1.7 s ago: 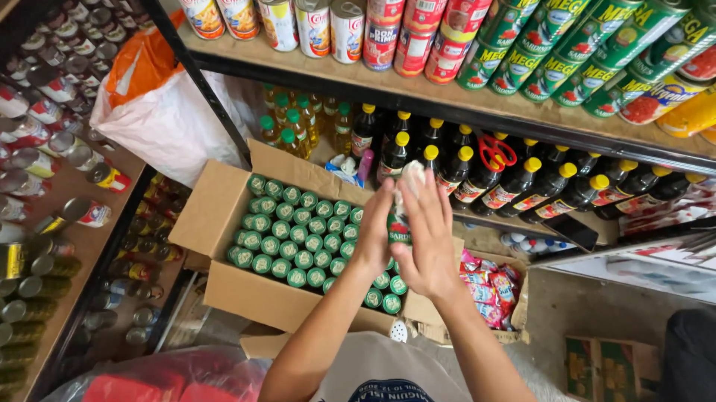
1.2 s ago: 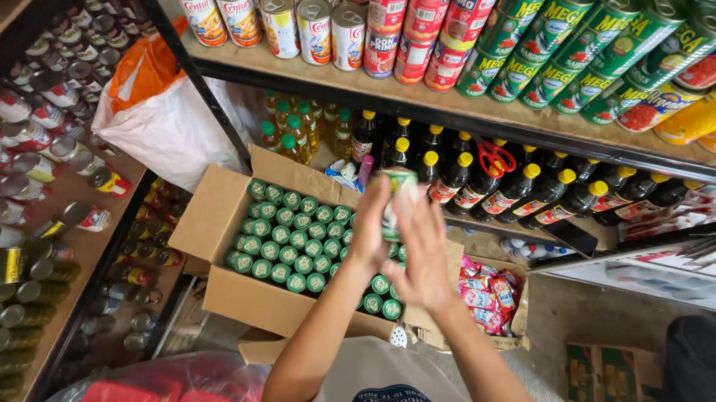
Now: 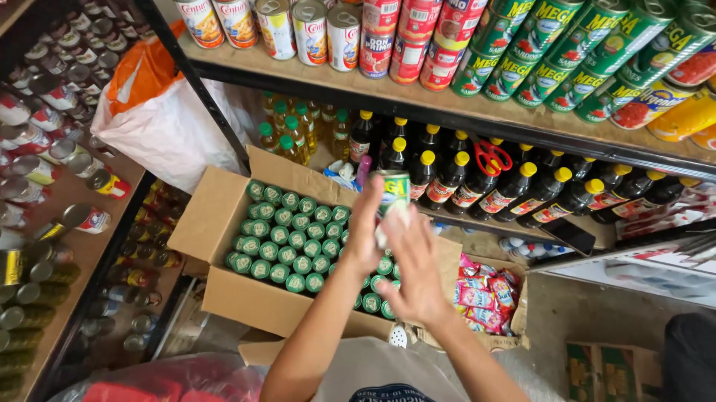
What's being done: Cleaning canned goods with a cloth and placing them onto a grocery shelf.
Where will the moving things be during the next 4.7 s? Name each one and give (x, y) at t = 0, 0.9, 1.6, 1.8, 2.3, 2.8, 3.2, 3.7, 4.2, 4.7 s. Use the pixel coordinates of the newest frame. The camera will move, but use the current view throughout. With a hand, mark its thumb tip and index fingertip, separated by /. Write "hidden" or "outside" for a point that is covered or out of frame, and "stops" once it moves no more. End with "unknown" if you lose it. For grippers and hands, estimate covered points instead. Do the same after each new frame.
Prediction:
green Mega sardine can: (393, 199) (424, 225) (414, 213) (421, 216) (411, 215) (405, 206) stops
small white cloth: (392, 223) (447, 201) (452, 219) (434, 205) (421, 197) (417, 211) (416, 206) (415, 207) (421, 196) (423, 202)
left hand: (375, 180)/(404, 181) (445, 265)/(430, 198) (429, 226)/(423, 185) (444, 223)/(436, 189) (427, 215)/(421, 192) (423, 217)/(420, 186) (422, 224)/(423, 185) (423, 222)/(426, 190) (424, 214)/(422, 182) (426, 216)/(425, 189)
right hand: (381, 291)/(386, 223) (465, 216)/(458, 213) (462, 225)/(457, 215) (442, 212)/(437, 205) (430, 205)/(424, 202) (420, 221)/(417, 215) (419, 217)/(414, 212) (419, 212)/(415, 211) (431, 200)/(428, 199) (433, 208)/(426, 207)

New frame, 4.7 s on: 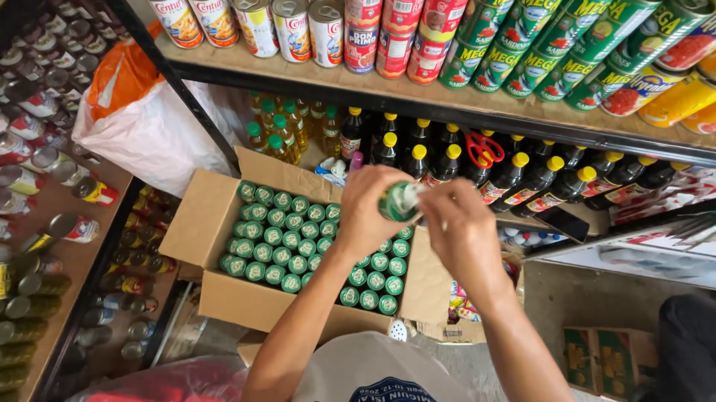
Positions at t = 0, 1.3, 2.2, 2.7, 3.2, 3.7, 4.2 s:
green Mega sardine can: (398, 202) (410, 212) (411, 198) (397, 198) (387, 205) (375, 195) (380, 192)
small white cloth: (414, 195) (415, 195) (462, 197) (390, 219) (385, 206) (381, 218) (378, 224)
left hand: (417, 209)/(415, 181) (424, 218)/(423, 187) (401, 174)/(417, 180) (378, 173)/(402, 183) (373, 177)/(397, 188) (351, 166)/(380, 176) (364, 165)/(388, 177)
right hand: (424, 201)/(416, 200) (426, 201)/(419, 197) (458, 205)/(468, 192) (413, 224)/(397, 220) (404, 211)/(392, 212) (402, 216)/(386, 218) (398, 221)/(386, 226)

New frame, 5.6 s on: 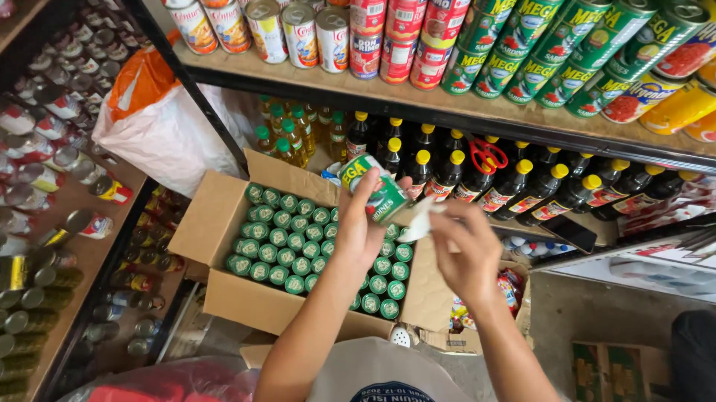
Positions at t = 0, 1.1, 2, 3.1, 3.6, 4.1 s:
green Mega sardine can: (374, 189) (384, 198) (440, 194) outside outside hidden
small white cloth: (418, 220) (383, 214) (462, 207) (532, 113) (547, 105) (497, 130)
left hand: (376, 169)/(372, 168) (379, 183)/(395, 179) (457, 182)/(426, 161) outside outside (487, 129)/(496, 113)
right hand: (436, 223)/(427, 219) (363, 282)/(381, 205) (439, 255)/(460, 197) (537, 118)/(538, 114) (559, 105)/(556, 112) (504, 134)/(499, 129)

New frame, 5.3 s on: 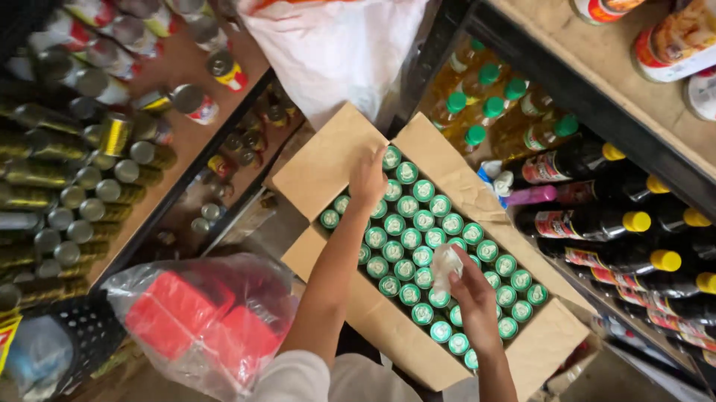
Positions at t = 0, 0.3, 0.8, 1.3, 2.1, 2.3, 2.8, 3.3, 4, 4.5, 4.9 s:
small white cloth: (445, 266) (448, 268) (496, 273) outside outside outside outside outside outside outside outside
green Mega sardine can: (388, 157) (391, 162) (428, 239) outside outside outside outside outside outside outside outside
left hand: (379, 173)/(383, 148) (376, 168)/(391, 150) (425, 213)/(415, 191) (567, 346)/(549, 306) outside/(652, 379) (625, 379)/(633, 359) outside/(645, 383) outside outside outside outside
right hand: (451, 275)/(453, 249) (457, 277)/(457, 252) (473, 288)/(507, 252) outside outside outside outside outside outside outside outside

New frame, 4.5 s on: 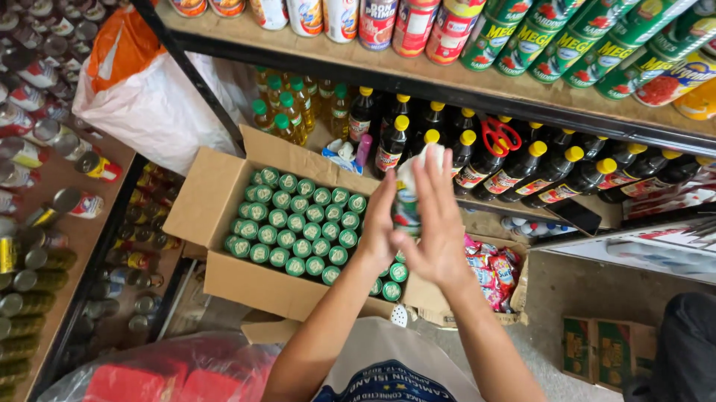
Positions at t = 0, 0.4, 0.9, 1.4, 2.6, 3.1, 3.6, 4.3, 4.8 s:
small white cloth: (420, 164) (413, 167) (395, 192) (395, 209) (397, 204) (395, 189) (404, 180) (385, 197) (419, 174)
green Mega sardine can: (406, 205) (400, 201) (390, 179) (395, 184) (398, 185) (388, 212) (401, 209) (389, 200) (410, 201)
left hand: (391, 171)/(417, 168) (408, 154)/(418, 161) (370, 155)/(381, 151) (380, 163)/(387, 151) (379, 168)/(391, 168) (375, 172)/(397, 177) (390, 170)/(405, 169) (380, 175)/(390, 182) (402, 171)/(429, 177)
right hand: (389, 240)/(414, 162) (378, 243)/(408, 166) (366, 269)/(376, 199) (370, 278)/(379, 215) (364, 274)/(380, 204) (379, 251)/(390, 181) (392, 242)/(414, 161) (378, 260)/(394, 183) (404, 225)/(434, 152)

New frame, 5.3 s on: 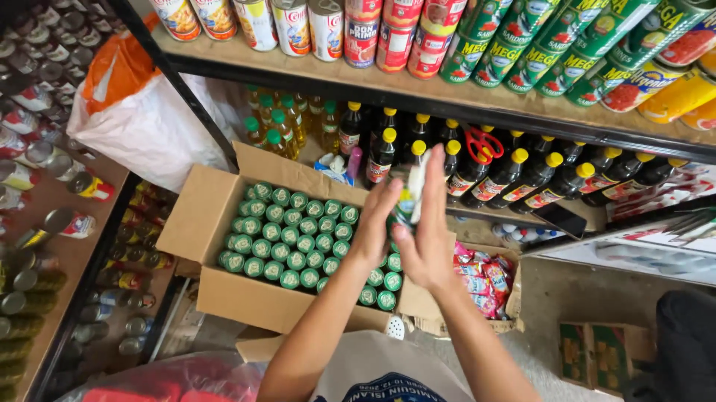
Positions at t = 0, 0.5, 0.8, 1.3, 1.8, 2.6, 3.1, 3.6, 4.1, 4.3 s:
small white cloth: (417, 181) (447, 189) (390, 177) (381, 205) (375, 205) (378, 182) (372, 201) (369, 204) (361, 194) (378, 187)
green Mega sardine can: (404, 203) (383, 177) (386, 188) (383, 178) (378, 176) (381, 191) (373, 178) (368, 174) (384, 173) (380, 193)
left hand: (401, 184)/(421, 175) (373, 166)/(384, 163) (386, 174)/(386, 180) (365, 172)/(367, 176) (363, 176)/(360, 181) (366, 172)/(369, 177) (355, 171)/(363, 175) (353, 166)/(356, 170) (362, 169)/(376, 179) (361, 171)/(370, 177)
right hand: (397, 219)/(434, 160) (464, 203)/(458, 173) (399, 207)/(393, 167) (408, 212)/(391, 210) (398, 201)/(382, 207) (399, 183)/(386, 191) (394, 195)/(383, 203) (396, 201)/(378, 205) (385, 203)/(375, 210) (399, 188)/(384, 195)

